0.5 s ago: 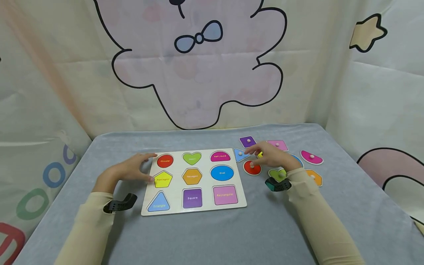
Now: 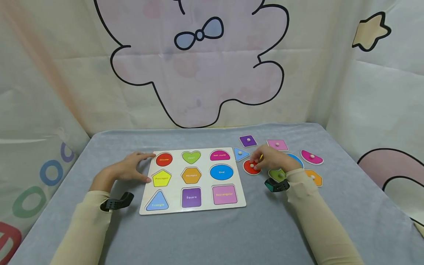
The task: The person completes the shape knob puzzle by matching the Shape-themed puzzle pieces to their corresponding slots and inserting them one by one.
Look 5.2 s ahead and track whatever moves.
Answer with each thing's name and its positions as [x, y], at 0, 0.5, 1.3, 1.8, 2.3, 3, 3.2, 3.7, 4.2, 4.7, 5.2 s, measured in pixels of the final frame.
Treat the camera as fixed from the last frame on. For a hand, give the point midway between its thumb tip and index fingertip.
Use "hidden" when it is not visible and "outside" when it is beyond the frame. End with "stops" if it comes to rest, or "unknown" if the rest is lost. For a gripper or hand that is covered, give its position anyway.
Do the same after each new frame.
red circle puzzle piece: [252, 167] [251, 167] [246, 162] [238, 157] [225, 156] [214, 155] [210, 155] [197, 153] [185, 156] [173, 157] [165, 157]
right hand: [256, 168] [255, 168] [249, 163] [241, 157] [228, 156] [216, 156] [212, 155] [198, 154] [185, 155] [174, 156] [167, 157]

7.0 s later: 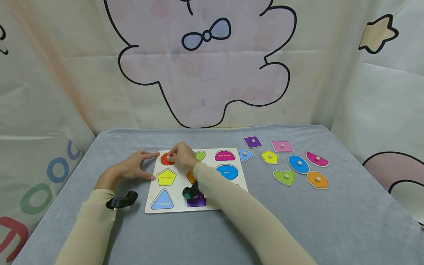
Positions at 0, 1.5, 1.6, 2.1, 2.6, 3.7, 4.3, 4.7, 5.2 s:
green heart puzzle piece: [285, 177] [285, 177] [285, 177] [285, 177] hidden [285, 178] [285, 178] [283, 175] [271, 169]
right hand: [169, 159] [186, 168] [190, 170] [222, 170] [252, 169] [291, 179] [291, 179] [289, 175] [278, 171]

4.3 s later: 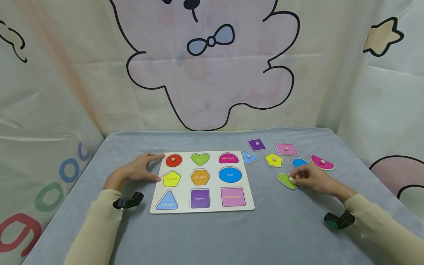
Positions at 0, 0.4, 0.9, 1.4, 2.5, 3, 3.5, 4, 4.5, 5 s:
green heart puzzle piece: [288, 180] [286, 177] [274, 172] [264, 168] [244, 161] [236, 160] [224, 160] [216, 159] [209, 157] [203, 158]
right hand: [295, 182] [292, 178] [281, 173] [269, 170] [249, 162] [240, 161] [228, 160] [220, 158] [213, 157] [206, 158]

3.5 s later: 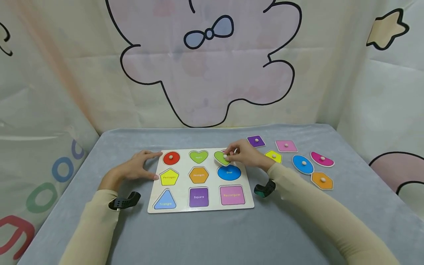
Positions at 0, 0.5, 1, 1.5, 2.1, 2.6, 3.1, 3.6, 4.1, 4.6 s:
green heart puzzle piece: [223, 158] [215, 157] [208, 155] [202, 156] stops
right hand: [227, 158] [219, 156] [212, 155] [205, 156] [201, 156] [200, 157] [200, 157] [201, 152] [212, 147] [233, 148]

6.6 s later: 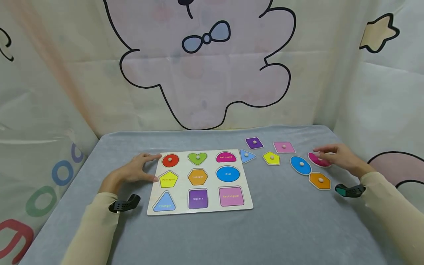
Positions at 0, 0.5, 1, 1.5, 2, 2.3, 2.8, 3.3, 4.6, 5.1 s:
magenta semicircle puzzle piece: [319, 160] [319, 160] [318, 159] [321, 157] [317, 156] [312, 155] [304, 154] [300, 152] [277, 150] [269, 152]
right hand: [320, 153] [324, 159] [324, 159] [325, 157] [322, 156] [318, 154] [310, 154] [306, 152] [283, 149] [274, 151]

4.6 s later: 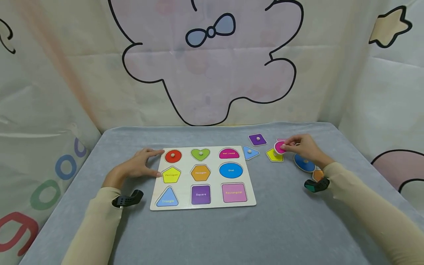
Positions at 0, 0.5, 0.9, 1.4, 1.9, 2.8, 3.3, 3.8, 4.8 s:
magenta semicircle puzzle piece: [281, 147] [273, 149] [265, 150] [254, 151] [240, 152] [228, 153] stops
right hand: [287, 147] [278, 148] [271, 149] [260, 151] [246, 151] [231, 155] [232, 155] [232, 151] [263, 142]

